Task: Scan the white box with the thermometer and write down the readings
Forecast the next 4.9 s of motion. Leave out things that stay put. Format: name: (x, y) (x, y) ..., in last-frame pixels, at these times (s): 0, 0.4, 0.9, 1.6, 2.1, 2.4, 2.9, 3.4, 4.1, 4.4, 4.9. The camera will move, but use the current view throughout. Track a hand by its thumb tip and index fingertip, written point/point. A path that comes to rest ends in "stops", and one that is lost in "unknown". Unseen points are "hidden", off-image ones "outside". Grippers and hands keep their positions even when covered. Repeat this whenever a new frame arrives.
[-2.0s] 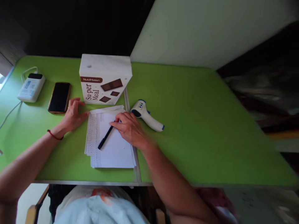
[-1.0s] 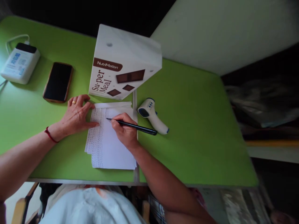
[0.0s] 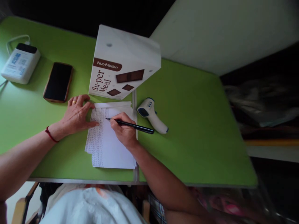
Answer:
black pen: (130, 125) (130, 125) (131, 125) (133, 125) (133, 124) (135, 124) (132, 124) (132, 124) (124, 128) (121, 139) (121, 139)
white and blue infrared thermometer: (152, 115) (152, 115) (152, 115) (152, 115) (152, 115) (152, 115) (152, 115) (152, 115) (152, 115) (146, 109) (149, 105)
left hand: (96, 125)/(93, 109) (96, 124)/(92, 108) (96, 124)/(93, 109) (96, 124)/(93, 109) (96, 124)/(92, 108) (96, 124)/(92, 109) (96, 124)/(93, 109) (96, 124)/(93, 109) (96, 115)/(90, 105) (89, 102)/(81, 89) (100, 92)/(96, 73)
right hand: (112, 119)/(113, 123) (111, 119)/(114, 124) (112, 118)/(114, 124) (115, 119)/(115, 123) (115, 118)/(116, 123) (116, 118)/(117, 124) (114, 118)/(115, 122) (115, 118)/(116, 123) (128, 116)/(118, 112) (139, 114)/(137, 104) (142, 113)/(144, 110)

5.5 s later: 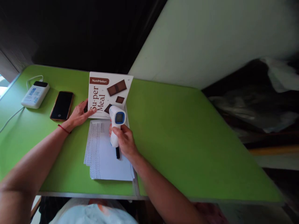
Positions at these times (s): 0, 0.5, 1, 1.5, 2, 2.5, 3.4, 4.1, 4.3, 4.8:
black pen: (118, 151) (118, 151) (118, 151) (118, 151) (118, 151) (118, 151) (112, 138) (124, 141) stops
white and blue infrared thermometer: (116, 123) (114, 124) (113, 124) (113, 124) (114, 125) (139, 120) (143, 128) stops
left hand: (97, 109)/(96, 103) (97, 109)/(96, 104) (98, 109)/(97, 104) (98, 109)/(96, 105) (98, 110)/(97, 103) (95, 109)/(92, 99) (93, 128)/(87, 117) (98, 143)/(98, 124) stops
right hand: (112, 127)/(112, 131) (110, 127)/(109, 130) (109, 128)/(108, 130) (109, 128)/(108, 130) (110, 128)/(109, 131) (135, 127)/(139, 124) (121, 131)/(118, 133) (110, 134)/(112, 139) stops

